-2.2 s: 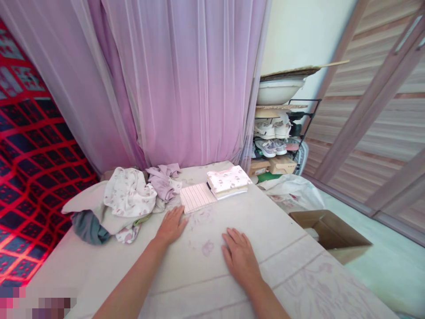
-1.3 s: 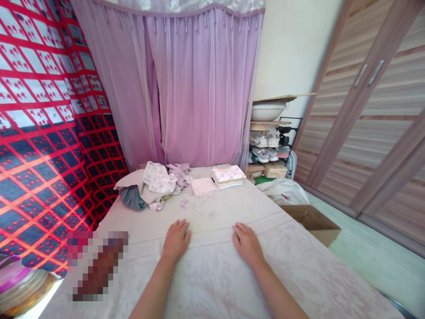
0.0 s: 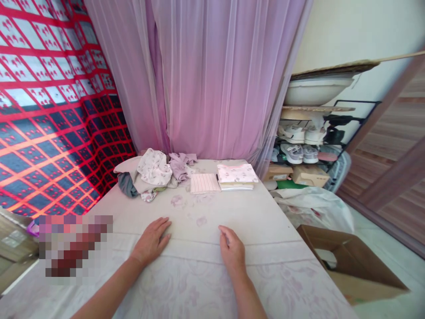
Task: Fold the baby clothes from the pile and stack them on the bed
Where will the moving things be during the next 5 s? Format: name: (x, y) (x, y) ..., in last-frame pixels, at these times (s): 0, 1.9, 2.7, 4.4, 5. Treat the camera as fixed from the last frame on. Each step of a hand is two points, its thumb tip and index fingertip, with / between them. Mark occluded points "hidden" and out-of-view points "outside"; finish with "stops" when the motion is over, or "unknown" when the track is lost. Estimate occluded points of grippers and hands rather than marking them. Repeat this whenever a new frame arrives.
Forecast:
white printed baby pants: (154, 167) (154, 169) (167, 212) (250, 261) (228, 254)
lilac baby garment: (181, 165) (181, 165) (181, 165) (185, 181) (182, 178)
left hand: (169, 235)/(171, 224) (153, 180)/(151, 179) (187, 247)/(193, 243) (185, 219)/(189, 212) (187, 219)/(190, 211)

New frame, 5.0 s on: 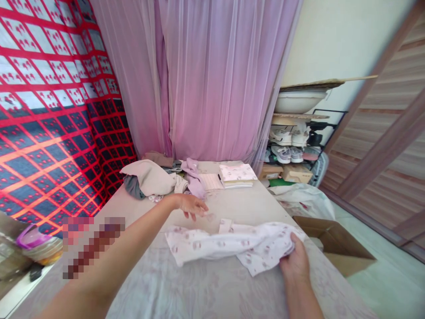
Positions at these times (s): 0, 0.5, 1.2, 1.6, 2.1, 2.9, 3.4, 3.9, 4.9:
white printed baby pants: (239, 244) (232, 248) (233, 244) (220, 193) (216, 220) (211, 244) (217, 245) (219, 243) (224, 234)
lilac baby garment: (193, 177) (193, 175) (151, 173) stops
left hand: (202, 215)/(202, 207) (184, 180)/(191, 175) (183, 246)/(181, 246) (161, 188)/(161, 192) (161, 205)/(166, 203) (166, 247)/(166, 244) (163, 240)/(167, 239) (177, 223)/(176, 225) (178, 249)/(174, 254)
right hand: (286, 231)/(284, 225) (277, 230)/(275, 226) (273, 226)/(277, 220) (283, 200)/(282, 193) (277, 244)/(268, 238) (249, 225)/(249, 222) (264, 216)/(261, 216) (263, 209)/(261, 210) (271, 228)/(270, 223)

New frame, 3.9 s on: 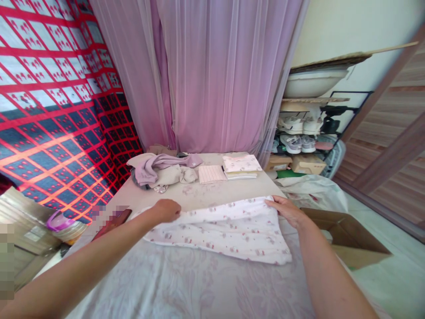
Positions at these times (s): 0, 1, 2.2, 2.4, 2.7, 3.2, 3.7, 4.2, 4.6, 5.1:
white printed baby pants: (219, 230) (224, 222) (226, 223) (226, 223) (222, 219) (207, 170) (208, 187) (226, 173) (229, 177) (218, 210)
left hand: (179, 211)/(178, 213) (179, 234)/(176, 238) (222, 211)/(219, 207) (217, 212)/(219, 204) (211, 203)/(214, 202) (204, 158)/(199, 157) (203, 165)/(198, 164) (214, 201)/(215, 191) (216, 182)/(216, 184) (216, 188)/(217, 187)
right hand: (265, 199)/(263, 201) (273, 218)/(272, 213) (269, 219)/(267, 208) (270, 217)/(268, 209) (272, 204)/(270, 200) (260, 130)/(262, 118) (238, 149)/(239, 143) (241, 112)/(250, 114) (249, 127)/(253, 121) (221, 181)/(218, 183)

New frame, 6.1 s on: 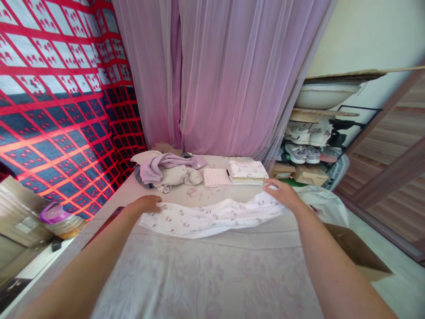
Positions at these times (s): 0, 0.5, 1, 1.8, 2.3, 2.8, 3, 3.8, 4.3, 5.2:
white printed baby pants: (209, 218) (214, 219) (217, 220) (216, 223) (218, 224) (217, 217) (215, 223) (211, 221) (211, 220) (216, 216)
left hand: (161, 210)/(162, 204) (153, 209)/(152, 202) (145, 209)/(144, 212) (145, 213)/(145, 215) (154, 209)/(151, 211) (147, 204)/(146, 205) (148, 211)/(146, 207) (146, 217)/(150, 212) stops
right hand: (265, 187)/(264, 182) (271, 216)/(274, 220) (281, 208)/(282, 207) (277, 221)/(281, 222) (277, 214)/(277, 217) unknown

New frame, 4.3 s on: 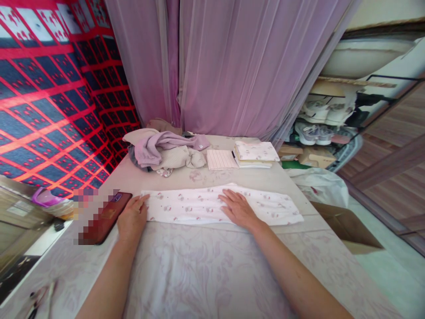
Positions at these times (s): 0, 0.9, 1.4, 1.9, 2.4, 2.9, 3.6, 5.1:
white printed baby pants: (216, 206) (221, 202) (216, 205) (216, 204) (218, 203) (216, 201) (211, 198) (216, 200)
left hand: (144, 203)/(147, 196) (146, 202)/(147, 195) (145, 202)/(147, 195) (201, 219)/(203, 211) (223, 227)/(222, 219) (220, 220)/(220, 218) (217, 209)/(219, 210) (227, 221)/(230, 217)
right hand: (224, 202)/(220, 193) (288, 189)/(291, 190) (284, 197)/(291, 197) (287, 202)/(291, 201) (288, 204)/(296, 199) (293, 203)/(297, 199) (281, 199)/(277, 189) (295, 209)/(289, 199)

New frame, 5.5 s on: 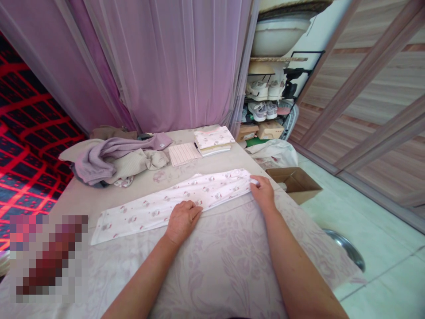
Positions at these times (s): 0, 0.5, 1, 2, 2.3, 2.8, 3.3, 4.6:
left hand: (200, 212)/(202, 211) (206, 213)/(210, 209) (212, 216)/(217, 206) (214, 220)/(216, 207) (214, 220)/(217, 208) (214, 220)/(217, 208) (214, 220)/(218, 209) (172, 222)/(172, 222)
right hand: (252, 183)/(249, 177) (251, 184)/(249, 177) (227, 195)/(226, 197) (202, 176)/(198, 179) (198, 176)/(199, 176) (198, 181)/(201, 177) (196, 173)/(198, 173) (198, 175)/(198, 176)

